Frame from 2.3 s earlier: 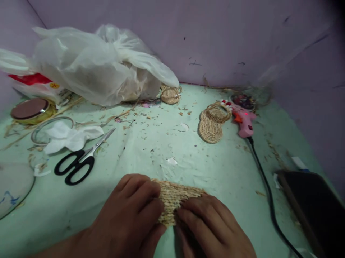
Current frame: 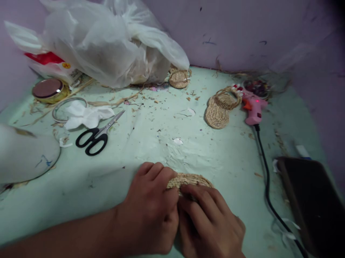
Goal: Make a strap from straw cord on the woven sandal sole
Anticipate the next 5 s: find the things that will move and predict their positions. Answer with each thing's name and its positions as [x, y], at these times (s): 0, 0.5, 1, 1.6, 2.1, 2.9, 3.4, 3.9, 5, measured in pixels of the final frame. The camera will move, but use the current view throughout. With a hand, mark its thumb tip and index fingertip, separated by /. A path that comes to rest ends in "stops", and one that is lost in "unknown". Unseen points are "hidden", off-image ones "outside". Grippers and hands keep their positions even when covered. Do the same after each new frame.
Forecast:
large woven straw sandal sole: [180, 185] [182, 182] [181, 182] [182, 180] [182, 181] [181, 182] [181, 179] [183, 180] [179, 195]
left hand: [172, 205]/[173, 205] [172, 202]/[176, 197] [173, 204]/[176, 200] [173, 205]/[181, 199] [170, 201]/[182, 196] [169, 201]/[181, 195] [171, 200]/[177, 200] [172, 202]/[177, 202] [152, 189]/[146, 191]
right hand: [187, 208]/[180, 203] [187, 207]/[180, 207] [186, 209]/[179, 208] [187, 205]/[180, 204] [189, 204]/[180, 204] [189, 207]/[181, 207] [188, 203]/[180, 202] [186, 204]/[177, 200] [217, 197]/[219, 187]

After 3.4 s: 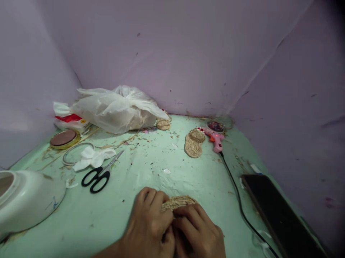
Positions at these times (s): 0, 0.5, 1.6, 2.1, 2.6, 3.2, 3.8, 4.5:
large woven straw sandal sole: [174, 205] [176, 205] [173, 218] [187, 201] [175, 185] [164, 191] [165, 214] [165, 209]
left hand: [167, 225]/[172, 224] [168, 228]/[172, 227] [151, 214]/[146, 220] outside/[172, 251] unknown
right hand: [181, 225]/[175, 226] [179, 226]/[171, 223] [200, 214]/[202, 206] [203, 176]/[203, 172] [188, 169]/[187, 161] [178, 187]/[176, 200] [187, 190]/[191, 204] [162, 220]/[159, 190]

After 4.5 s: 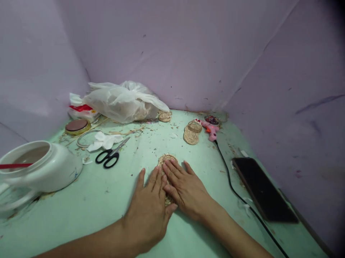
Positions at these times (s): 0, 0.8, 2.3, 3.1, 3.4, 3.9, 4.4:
large woven straw sandal sole: [166, 179] [166, 182] [166, 182] [165, 174] [173, 181] [172, 178] [173, 178]
left hand: [176, 203]/[170, 181] [145, 165]/[147, 161] [142, 175]/[140, 187] [169, 190]/[178, 190] [152, 169]/[156, 164] [161, 167]/[162, 174] [162, 171]/[165, 168]
right hand: [164, 186]/[161, 166] [203, 165]/[201, 175] unknown

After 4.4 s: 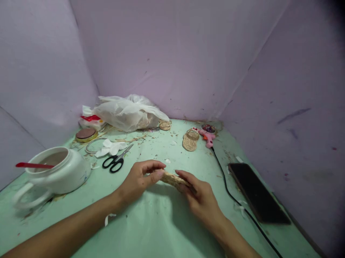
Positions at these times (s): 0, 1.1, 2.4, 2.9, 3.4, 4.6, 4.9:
large woven straw sandal sole: [174, 180] [177, 191] stops
left hand: [164, 172]/[166, 171] [163, 183]/[159, 192] [171, 183]/[164, 191] [176, 187]/[181, 179] [169, 178]/[173, 172] [160, 142]/[158, 138] [172, 150]/[172, 149]
right hand: [182, 187]/[174, 174] [197, 169]/[196, 166] [185, 188]/[186, 195] [195, 182]/[194, 185] [202, 172]/[201, 178] [199, 156]/[200, 161] [186, 157]/[186, 153]

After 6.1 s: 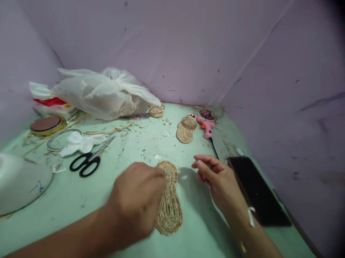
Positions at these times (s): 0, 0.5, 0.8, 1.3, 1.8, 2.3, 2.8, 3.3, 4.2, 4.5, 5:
large woven straw sandal sole: [169, 198] [169, 198] [168, 193] [170, 189] [166, 186] [165, 184] [165, 184] [166, 182] [167, 185] [166, 182] [168, 185]
left hand: [162, 189]/[170, 191] [148, 202]/[136, 214] [154, 214]/[149, 233] [159, 192]/[177, 179] [159, 192]/[171, 177] [161, 190]/[170, 185] [161, 189]/[169, 189] [161, 188]/[162, 193] [160, 189]/[163, 191] [162, 186]/[164, 189] [161, 190]/[169, 188]
right hand: [195, 160]/[195, 159] [189, 203]/[188, 211] [170, 226]/[176, 188] [173, 200]/[169, 180] [176, 198]/[169, 186] [174, 190]/[167, 188] [172, 191]/[166, 189] [171, 191]/[165, 190] [173, 195]/[166, 182] [172, 191]/[163, 181] [172, 194]/[166, 184]

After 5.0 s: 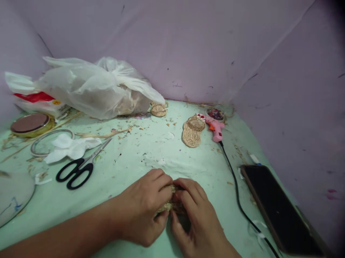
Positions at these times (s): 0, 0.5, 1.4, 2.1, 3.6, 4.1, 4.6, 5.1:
large woven straw sandal sole: [172, 200] [177, 212] [176, 197] [172, 197] [169, 195] [173, 200] [172, 203] [176, 219]
left hand: [165, 210]/[174, 208] [171, 231]/[175, 223] [168, 205]/[167, 206] [160, 229]/[170, 189] [167, 210]/[171, 201] [158, 213]/[158, 170] [138, 207]/[145, 199] [146, 192]/[154, 183]
right hand: [177, 214]/[170, 203] [182, 229]/[176, 220] [178, 208]/[172, 202] [177, 214]/[174, 184] [179, 207]/[168, 204] [190, 208]/[189, 185] [198, 195]/[189, 184] [201, 207]/[197, 209]

